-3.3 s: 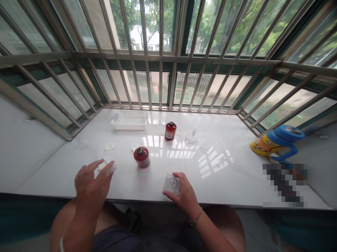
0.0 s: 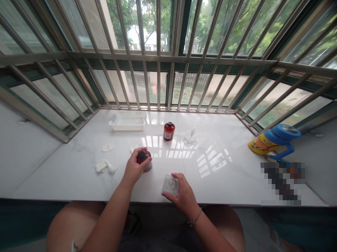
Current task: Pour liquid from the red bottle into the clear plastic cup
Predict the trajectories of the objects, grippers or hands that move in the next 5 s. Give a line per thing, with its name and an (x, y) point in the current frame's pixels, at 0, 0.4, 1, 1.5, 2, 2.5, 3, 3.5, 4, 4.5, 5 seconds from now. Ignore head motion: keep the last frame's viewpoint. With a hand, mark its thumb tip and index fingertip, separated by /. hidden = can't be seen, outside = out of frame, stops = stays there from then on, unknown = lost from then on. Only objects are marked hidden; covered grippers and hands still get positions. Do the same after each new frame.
left hand: (150, 158)/(145, 151) (150, 158)/(145, 151) (150, 158)/(142, 151) (150, 158)/(144, 150) (150, 158)/(144, 150) (145, 157)/(142, 145) (144, 155)/(141, 145) (145, 156)/(142, 152) (146, 154)/(141, 151) (146, 155)/(141, 152) (143, 153)/(137, 150)

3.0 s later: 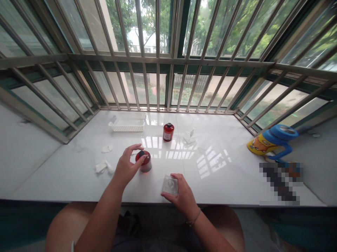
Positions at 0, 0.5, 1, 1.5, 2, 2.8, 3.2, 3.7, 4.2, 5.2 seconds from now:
red bottle: (144, 162) (144, 162) (144, 162) (144, 162) (144, 162) (144, 162) (144, 162) (145, 160) (151, 169) (204, 196)
small black bottle cap: (142, 154) (141, 154) (141, 153) (141, 154) (138, 152) (128, 177) stops
left hand: (143, 156)/(140, 145) (145, 156)/(142, 153) (145, 155)/(141, 151) (146, 155)/(140, 152) (143, 153)/(137, 151) (133, 179)/(132, 174) (136, 172)/(128, 162) (154, 162)/(145, 151) (163, 172)/(152, 154) (166, 207)/(158, 214)
right hand: (164, 193)/(171, 176) (165, 193)/(171, 176) (165, 193)/(171, 176) (165, 193)/(171, 176) (165, 193)/(171, 176) (165, 193)/(171, 176) (165, 193)/(171, 176) (164, 193)/(171, 176) (174, 189)/(185, 172) (190, 199)/(205, 182)

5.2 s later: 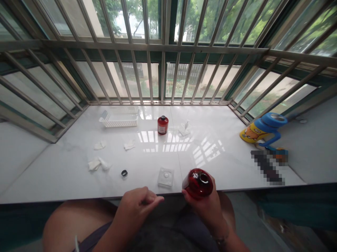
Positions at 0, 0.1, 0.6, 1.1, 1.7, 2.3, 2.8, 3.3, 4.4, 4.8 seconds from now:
clear square plastic container: (166, 178) (166, 178) (166, 178) (163, 176) (158, 181) (155, 188) (154, 185) stops
red bottle: (198, 185) (196, 186) (193, 184) (192, 183) (188, 181) (178, 184) (178, 178) (177, 175) stops
left hand: (161, 199)/(153, 206) (161, 195)/(147, 198) (175, 186)/(165, 163) (165, 184)/(159, 161) (164, 191)/(159, 167) (161, 198)/(158, 175) (163, 195)/(156, 172) stops
right hand: (185, 189)/(199, 172) (184, 191)/(198, 172) (185, 189)/(196, 172) (184, 188)/(195, 172) (186, 189)/(189, 171) (187, 190)/(178, 173) (189, 181)/(176, 166) (189, 176)/(174, 164) (187, 171)/(172, 162) (186, 171)/(171, 163)

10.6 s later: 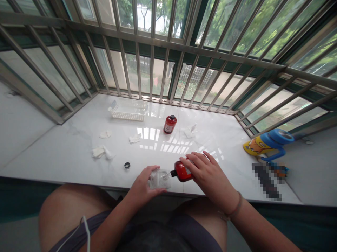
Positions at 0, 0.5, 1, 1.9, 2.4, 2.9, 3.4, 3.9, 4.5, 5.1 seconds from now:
clear square plastic container: (160, 179) (160, 179) (159, 179) (159, 178) (159, 178) (164, 177) (165, 175) (166, 173) stops
red bottle: (185, 170) (185, 169) (186, 169) (187, 166) (188, 166) (189, 164) (190, 162) (192, 158) (191, 157) (190, 155)
left hand: (164, 189)/(160, 168) (164, 188)/(159, 168) (164, 188)/(159, 168) (163, 188)/(158, 169) (164, 188)/(159, 168) (168, 187)/(163, 167) (169, 185)/(164, 164) stops
right hand: (192, 168)/(181, 160) (193, 167)/(181, 159) (193, 167)/(181, 159) (193, 166)/(181, 158) (194, 165)/(180, 158) (194, 164)/(181, 157) (194, 162)/(181, 155) (193, 159)/(181, 154) (192, 158)/(179, 153) (190, 157)/(177, 153)

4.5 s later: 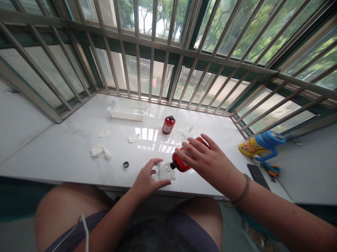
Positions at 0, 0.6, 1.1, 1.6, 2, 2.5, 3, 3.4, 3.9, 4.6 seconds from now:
clear square plastic container: (165, 172) (165, 172) (165, 172) (165, 171) (166, 170) (167, 169) (169, 168) (169, 167) (157, 169) (156, 171)
red bottle: (189, 155) (188, 154) (188, 153) (187, 153) (187, 152) (188, 151) (188, 151) (185, 156) (185, 162) (176, 163)
left hand: (169, 182)/(162, 162) (169, 182)/(162, 162) (169, 182)/(162, 162) (169, 182)/(162, 162) (170, 181)/(163, 161) (171, 180)/(164, 161) (173, 179)/(165, 159) (173, 178)/(164, 158) (161, 180)/(155, 162) (157, 180)/(153, 161)
right hand: (190, 157)/(178, 152) (188, 156)/(176, 152) (187, 156)/(176, 152) (187, 156)/(175, 152) (186, 156)/(175, 152) (187, 155)/(176, 151) (186, 155)/(176, 151) (188, 155)/(176, 150) (178, 168)/(187, 153) (171, 172)/(182, 155)

